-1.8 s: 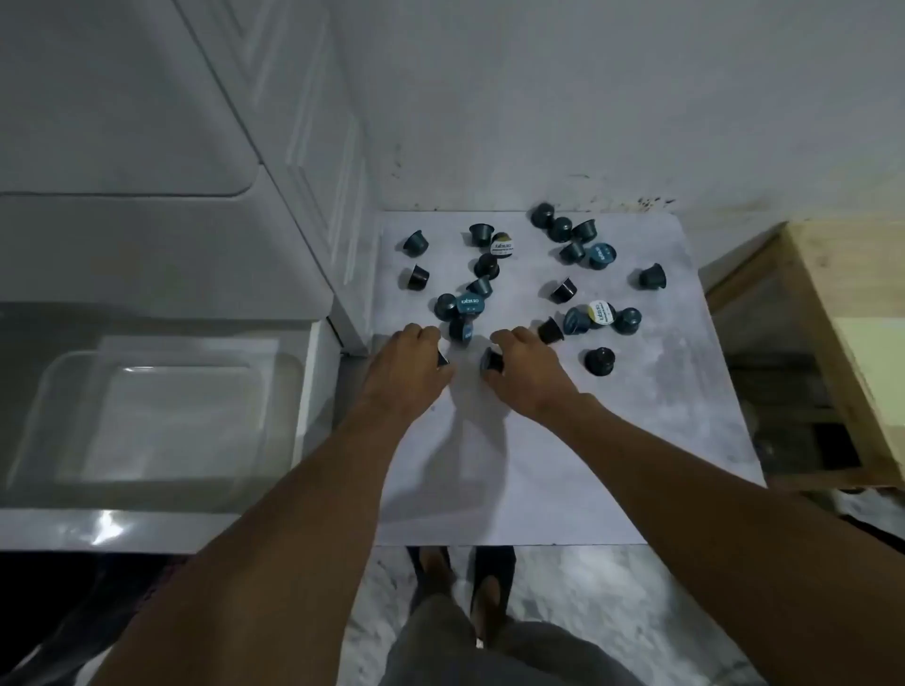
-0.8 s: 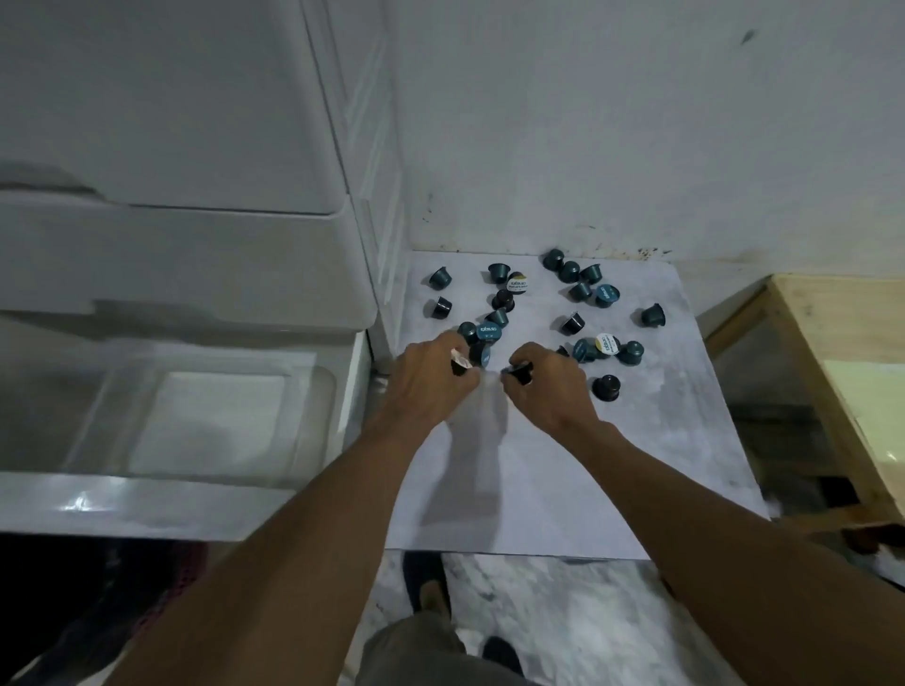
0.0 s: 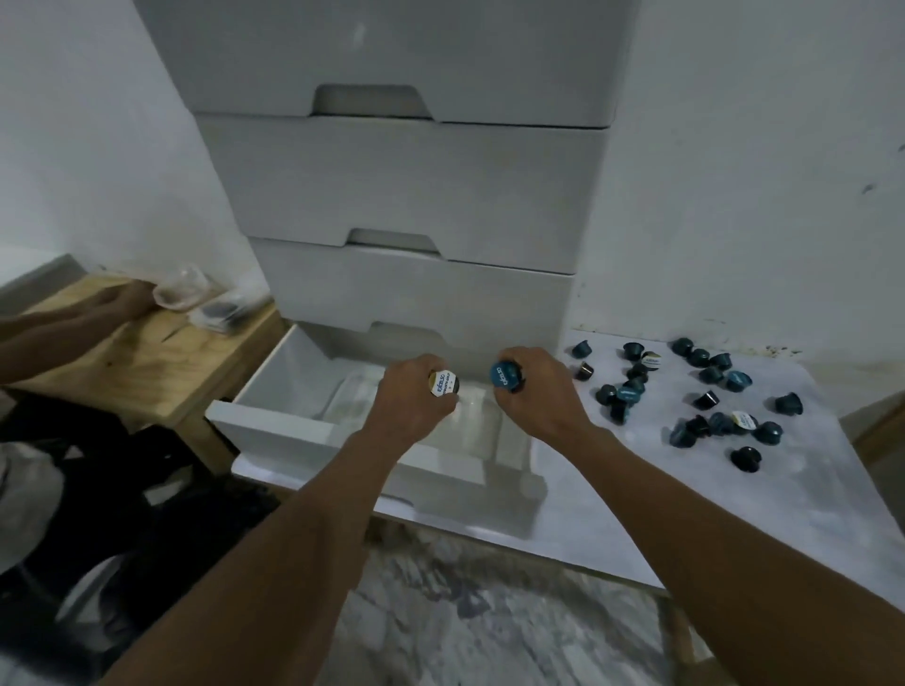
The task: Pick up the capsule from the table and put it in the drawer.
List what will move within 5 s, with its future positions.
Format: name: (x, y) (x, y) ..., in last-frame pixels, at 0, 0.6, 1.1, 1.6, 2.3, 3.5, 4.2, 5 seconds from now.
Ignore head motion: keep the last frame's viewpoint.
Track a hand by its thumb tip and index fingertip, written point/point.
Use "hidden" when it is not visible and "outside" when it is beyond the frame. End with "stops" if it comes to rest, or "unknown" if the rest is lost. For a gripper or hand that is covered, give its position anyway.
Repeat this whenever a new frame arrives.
white-lidded coffee capsule: (443, 382) (356, 384) (348, 417) (342, 428) (328, 442) hidden hidden hidden
teal coffee capsule: (506, 375) (413, 392) (389, 423) (373, 441) (352, 453) hidden hidden hidden
left hand: (457, 398)/(447, 374) (362, 399)/(371, 378) (342, 438)/(357, 419) (340, 436)/(346, 429) (334, 435)/(344, 430) (559, 416)/(567, 396) (689, 425)/(689, 415) (697, 446)/(690, 427)
right hand: (502, 390)/(497, 377) (406, 403)/(407, 383) (383, 420)/(384, 413) (378, 438)/(373, 433) (366, 443)/(356, 440) (626, 435)/(654, 419) (737, 449)/(753, 435) (745, 454)/(737, 440)

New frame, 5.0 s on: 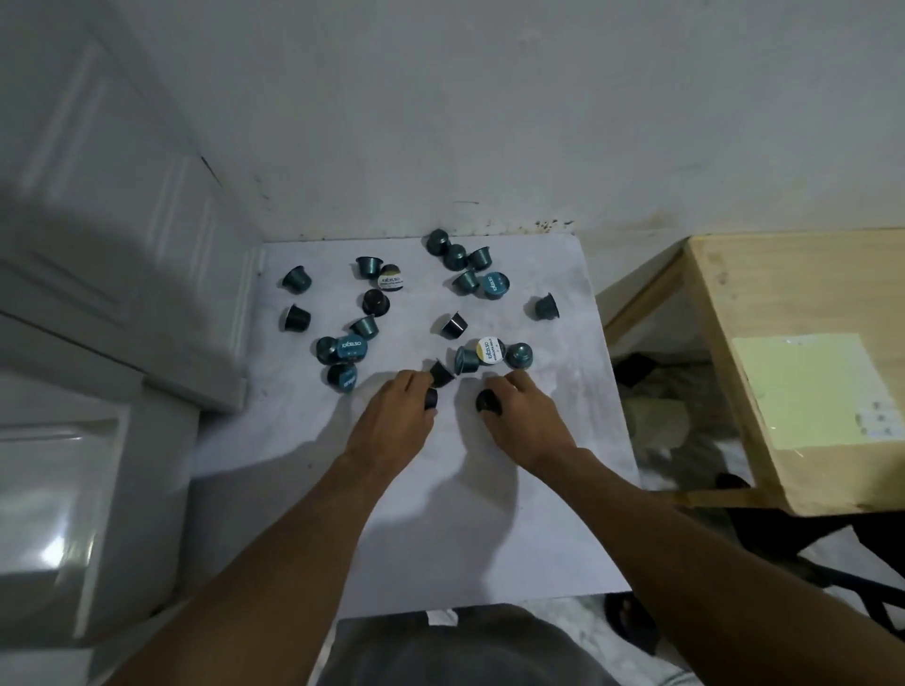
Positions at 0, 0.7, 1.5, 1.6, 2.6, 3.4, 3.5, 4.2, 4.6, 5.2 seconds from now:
teal coffee capsule: (428, 399) (402, 440) outside outside outside outside outside outside outside outside
teal coffee capsule: (488, 402) (484, 424) outside outside outside (12, 512) (12, 521) outside outside outside
left hand: (433, 407)/(428, 379) (419, 448)/(404, 406) outside outside outside outside outside outside outside outside/(24, 507)
right hand: (487, 404)/(485, 379) (477, 442)/(478, 417) outside outside outside outside outside outside outside (146, 560)/(196, 507)

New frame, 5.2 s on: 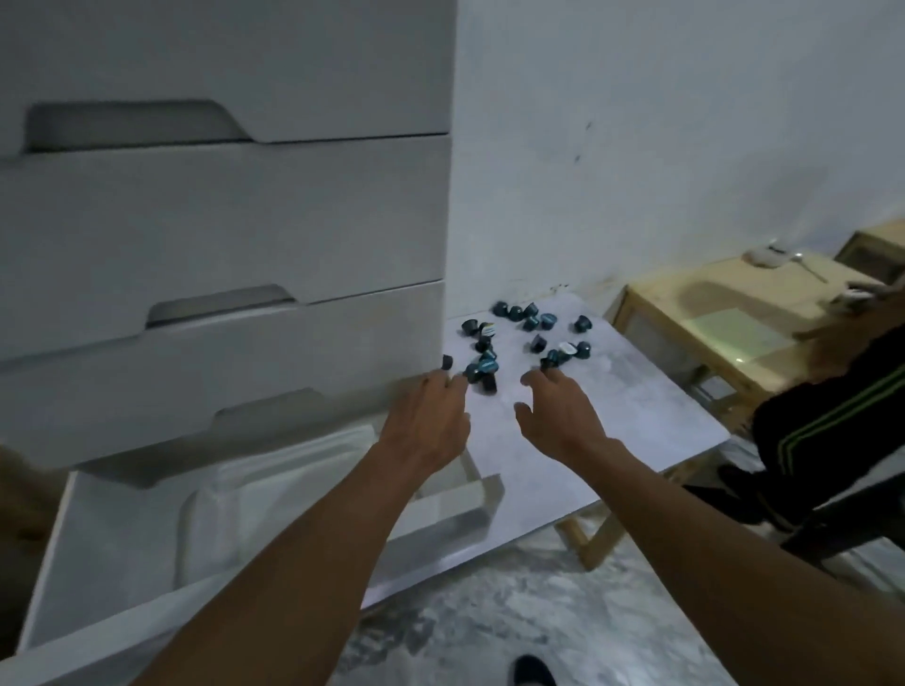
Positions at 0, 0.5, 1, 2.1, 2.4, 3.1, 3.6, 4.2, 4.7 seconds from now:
teal coffee capsule: (547, 364) (547, 364) hidden (574, 376) (585, 376) (443, 462) (340, 469) (319, 484) (334, 499)
white-lidded coffee capsule: (583, 349) (583, 349) (583, 349) (618, 358) (624, 355) (505, 419) (395, 424) (358, 458) (357, 473)
left hand: (465, 403)/(462, 381) (582, 370)/(571, 357) (579, 341)/(566, 329) (583, 369)/(563, 364) (604, 377)/(576, 363) (471, 465)/(433, 442) (361, 472)/(328, 449) (335, 500)/(323, 473) (342, 509)/(340, 481)
right hand: (519, 402)/(525, 379) (640, 377)/(639, 365) (611, 339)/(604, 325) (617, 364)/(607, 354) (619, 367)/(618, 356) (492, 439)/(473, 406) (393, 443)/(372, 420) (355, 473)/(340, 452) (356, 486)/(350, 467)

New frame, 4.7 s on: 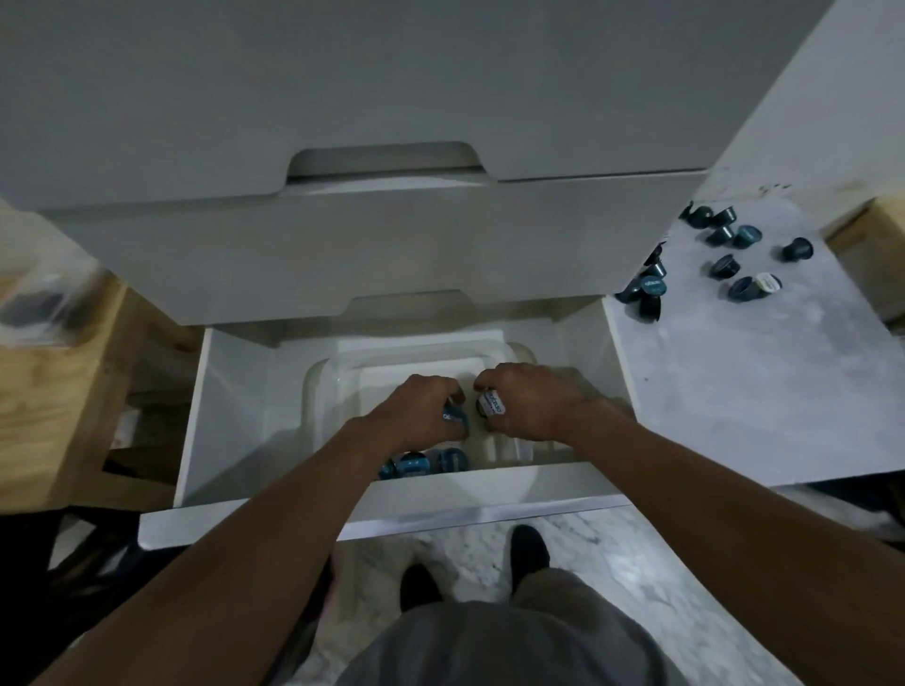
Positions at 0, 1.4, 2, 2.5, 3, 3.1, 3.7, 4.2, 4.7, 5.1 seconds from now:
teal coffee capsule: (454, 414) (480, 454) hidden hidden hidden hidden hidden hidden (477, 455) (477, 455)
white-lidded coffee capsule: (491, 403) (505, 450) stops
teal coffee capsule: (744, 290) (744, 290) (744, 290) (744, 290) (744, 290) (744, 290) (750, 288) (745, 292) (777, 282) (731, 326)
white-lidded coffee capsule: (766, 284) (766, 284) (766, 284) (766, 284) (766, 284) (766, 284) (767, 282) (790, 289) (833, 261) (794, 287)
left hand: (463, 431)/(462, 396) (467, 449)/(474, 439) (514, 350)/(505, 325) (844, 378)/(810, 343) (863, 318)/(851, 291) (829, 291)/(822, 271) (771, 278)/(761, 264) (765, 289)/(752, 277) (820, 289)/(791, 259) (774, 339)/(740, 306)
right hand: (484, 413)/(476, 385) (503, 451)/(497, 441) (578, 338)/(580, 316) outside outside (883, 311)/(891, 275) (773, 277)/(761, 264) (799, 288)/(775, 269) (842, 274)/(826, 244) (804, 311)/(781, 263)

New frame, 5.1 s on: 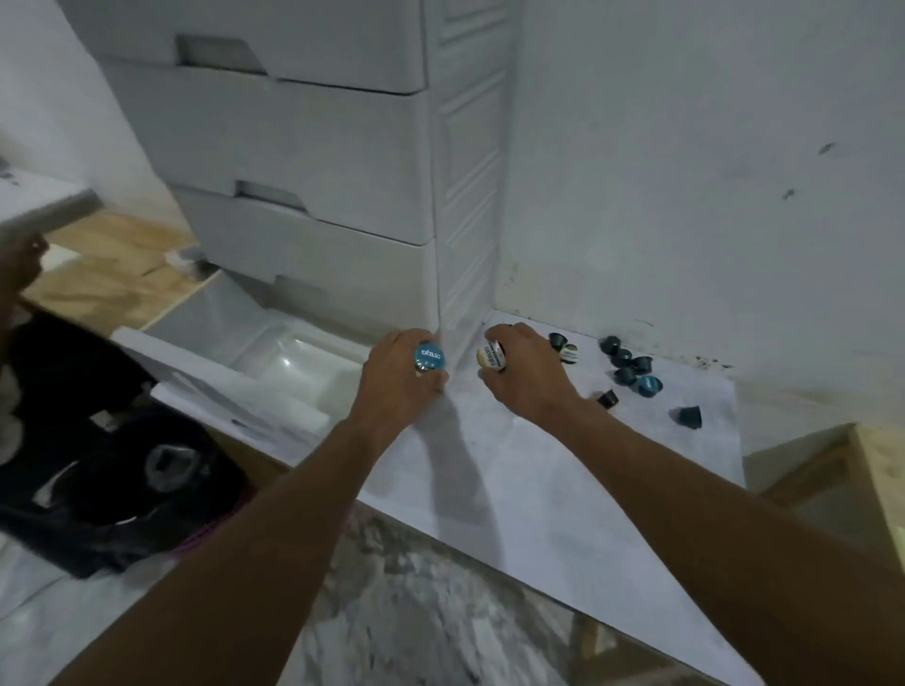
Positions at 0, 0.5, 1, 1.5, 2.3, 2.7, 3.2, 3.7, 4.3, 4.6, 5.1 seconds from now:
teal coffee capsule: (428, 358) (253, 351) (261, 325) (276, 351) (261, 363) (253, 364) (247, 366) stops
white-lidded coffee capsule: (491, 355) (308, 357) (306, 338) (306, 353) (289, 367) (280, 367) (261, 370) stops
left hand: (446, 375)/(432, 343) (254, 365)/(251, 329) (261, 329)/(265, 307) (265, 355)/(282, 340) (254, 357)/(265, 353) (249, 356)/(262, 351) (244, 361)/(251, 358) (242, 343)/(258, 336) (235, 324)/(246, 311) (260, 379)/(285, 363) (455, 426)/(465, 411)
right hand: (482, 370)/(488, 335) (299, 373)/(306, 340) (301, 348)/(303, 329) (296, 358)/(305, 345) (284, 362)/(299, 359) (277, 362)/(289, 358) (261, 369)/(268, 369) (271, 357)/(288, 349) (274, 349)/(305, 340) (302, 424)/(342, 415) (509, 496)/(539, 486)

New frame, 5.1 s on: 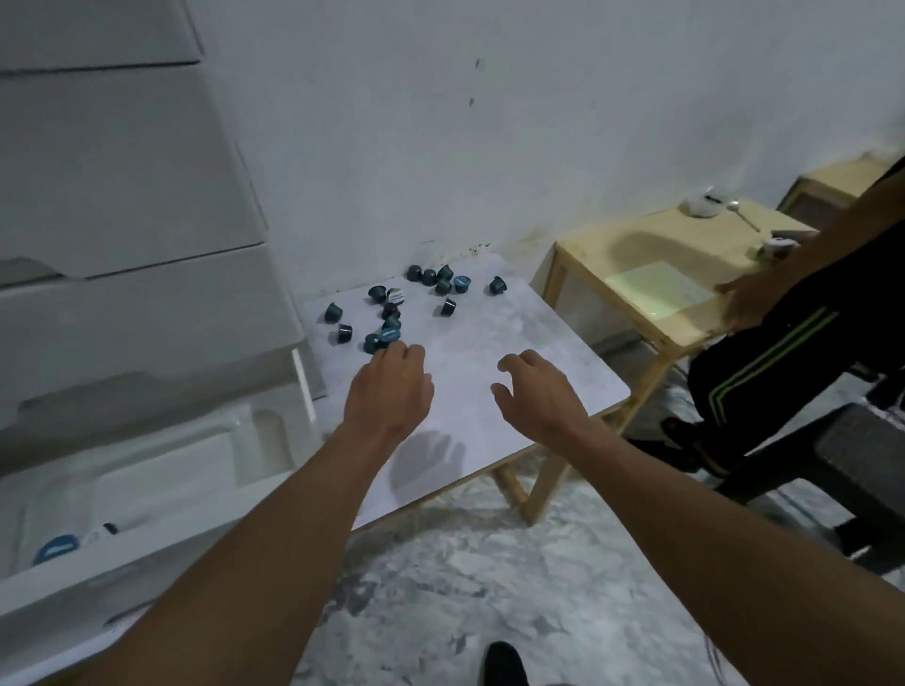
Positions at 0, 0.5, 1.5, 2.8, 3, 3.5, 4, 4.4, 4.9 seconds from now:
teal coffee capsule: hidden hidden (381, 344) (416, 291) (418, 311) (331, 411) (151, 562) (70, 495) (91, 464)
teal coffee capsule: (389, 335) (389, 335) (397, 332) (445, 281) (448, 293) (369, 360) (238, 465) (151, 437) (163, 443)
left hand: (422, 370)/(414, 358) (409, 352)/(401, 342) (385, 333)/(380, 344) (435, 293)/(408, 277) (440, 310)/(415, 295) (356, 415)/(320, 392) (185, 564)/(135, 529) (99, 496)/(58, 471) (100, 468)/(90, 446)
right hand: (497, 381)/(502, 363) (472, 336)/(470, 325) (400, 334)/(392, 332) (444, 295)/(433, 275) (450, 312)/(432, 289) (382, 376)/(353, 354) (236, 493)/(209, 450) (149, 457)/(140, 430) (159, 456)/(152, 438)

